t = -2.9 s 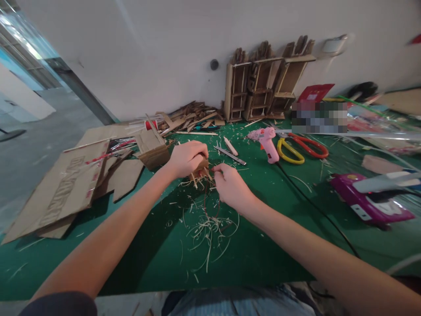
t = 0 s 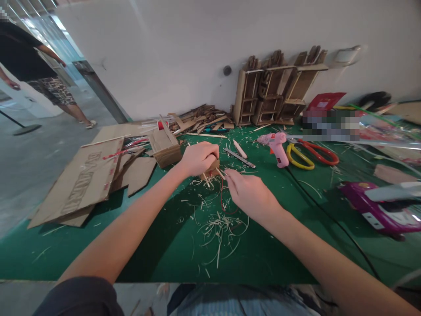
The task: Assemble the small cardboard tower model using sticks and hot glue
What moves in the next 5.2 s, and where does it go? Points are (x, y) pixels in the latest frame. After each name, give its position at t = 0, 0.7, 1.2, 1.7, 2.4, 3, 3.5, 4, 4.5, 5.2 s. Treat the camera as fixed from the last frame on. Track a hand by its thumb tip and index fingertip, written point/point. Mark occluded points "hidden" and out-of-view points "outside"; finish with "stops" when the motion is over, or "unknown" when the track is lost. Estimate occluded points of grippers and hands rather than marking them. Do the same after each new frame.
right hand: (229, 179)/(225, 175) (229, 182)/(224, 177) (227, 182)/(225, 181) (228, 184)/(221, 175) (227, 183)/(220, 175) (220, 188)/(212, 181) (219, 188)/(213, 182) (220, 190)/(212, 181) (221, 190)/(212, 180) (217, 185)/(209, 177)

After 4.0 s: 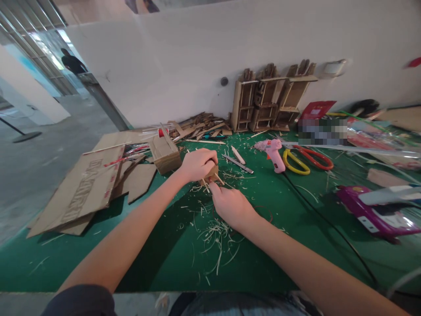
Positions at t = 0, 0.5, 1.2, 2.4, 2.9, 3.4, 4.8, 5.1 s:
right hand: (219, 195)/(212, 186) (221, 196)/(212, 186) (216, 191)/(208, 182) (209, 185)/(202, 184) (209, 186)/(203, 185) unknown

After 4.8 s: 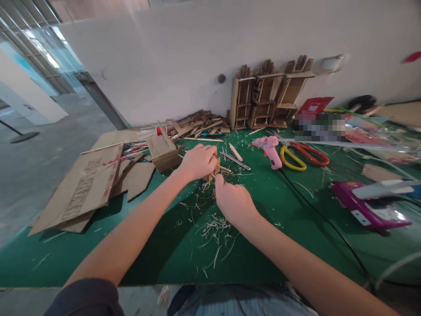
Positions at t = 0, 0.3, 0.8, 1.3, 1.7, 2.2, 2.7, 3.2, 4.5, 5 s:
small cardboard frame with sticks: (211, 168) (211, 168) (211, 168) (211, 167) (210, 167) (209, 166) (208, 171) (209, 166) (217, 144) (237, 135)
open cardboard box shell: (162, 152) (162, 152) (162, 152) (162, 152) (162, 152) (162, 152) (162, 152) (162, 152) hidden (180, 140)
thin red wire tie: hidden hidden hidden hidden (235, 194) (243, 195) (246, 186) (252, 172) (252, 182) (252, 182)
left hand: (214, 156)/(214, 160) (213, 156)/(212, 160) (213, 157)/(213, 160) (213, 156)/(214, 159) (215, 154)/(216, 157) (202, 182)/(211, 180) (202, 182)/(216, 171) (204, 178)/(221, 156) unknown
right hand: (223, 189)/(218, 185) (225, 188)/(219, 181) (224, 187)/(217, 180) (217, 179)/(213, 180) (240, 175)/(238, 173) (243, 168)/(234, 160) (224, 183)/(222, 166) (256, 179)/(238, 165) (231, 149)/(232, 133) (257, 116)/(253, 112)

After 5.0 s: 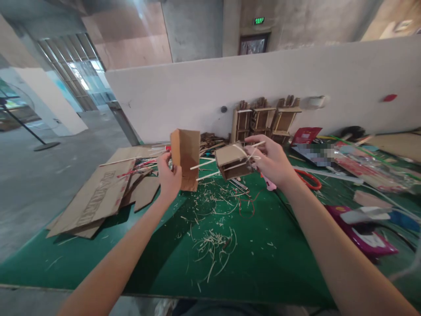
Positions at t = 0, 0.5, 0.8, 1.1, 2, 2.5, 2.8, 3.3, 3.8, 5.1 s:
small cardboard frame with sticks: (232, 161) (215, 166) (213, 169) (215, 164) (211, 165) (201, 165) stops
open cardboard box shell: (186, 160) (193, 165) (195, 168) stops
left hand: (178, 167)/(171, 154) (190, 176)/(170, 152) (204, 173)/(203, 156) (204, 194)/(209, 191) (173, 163)/(178, 157) (192, 146)/(196, 144) (192, 149)/(195, 147) stops
right hand: (246, 148)/(245, 143) (214, 151)/(215, 151) (213, 155)/(215, 154) (217, 150)/(220, 150) (207, 152)/(211, 149) (199, 153)/(196, 151) (195, 149)/(197, 150) (202, 143)/(200, 148) stops

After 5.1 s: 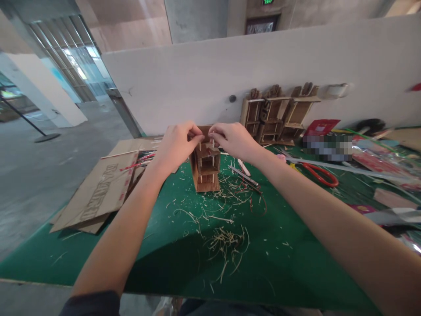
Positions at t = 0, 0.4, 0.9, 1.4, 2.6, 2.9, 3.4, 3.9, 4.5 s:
right hand: (212, 134)/(208, 140) (213, 134)/(209, 140) (213, 134)/(209, 139) (213, 133)/(209, 139) (212, 134)/(209, 139) (212, 134)/(210, 139) (212, 137)/(210, 138) (271, 183)/(282, 189) (276, 160)/(282, 158)

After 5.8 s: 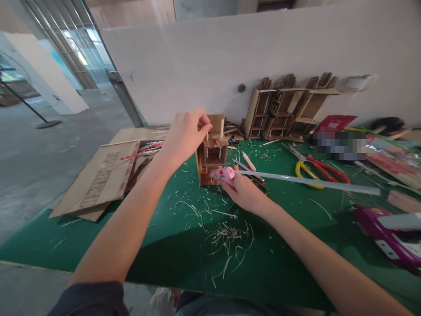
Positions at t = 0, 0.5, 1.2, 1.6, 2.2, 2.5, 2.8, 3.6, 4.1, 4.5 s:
right hand: (223, 182)/(220, 181) (221, 183)/(220, 180) (221, 184)/(220, 178) (221, 182)/(221, 174) (219, 183)/(218, 174) (220, 183)/(221, 177) (218, 183)/(216, 177) (219, 184)/(219, 176) (227, 191)/(221, 172) unknown

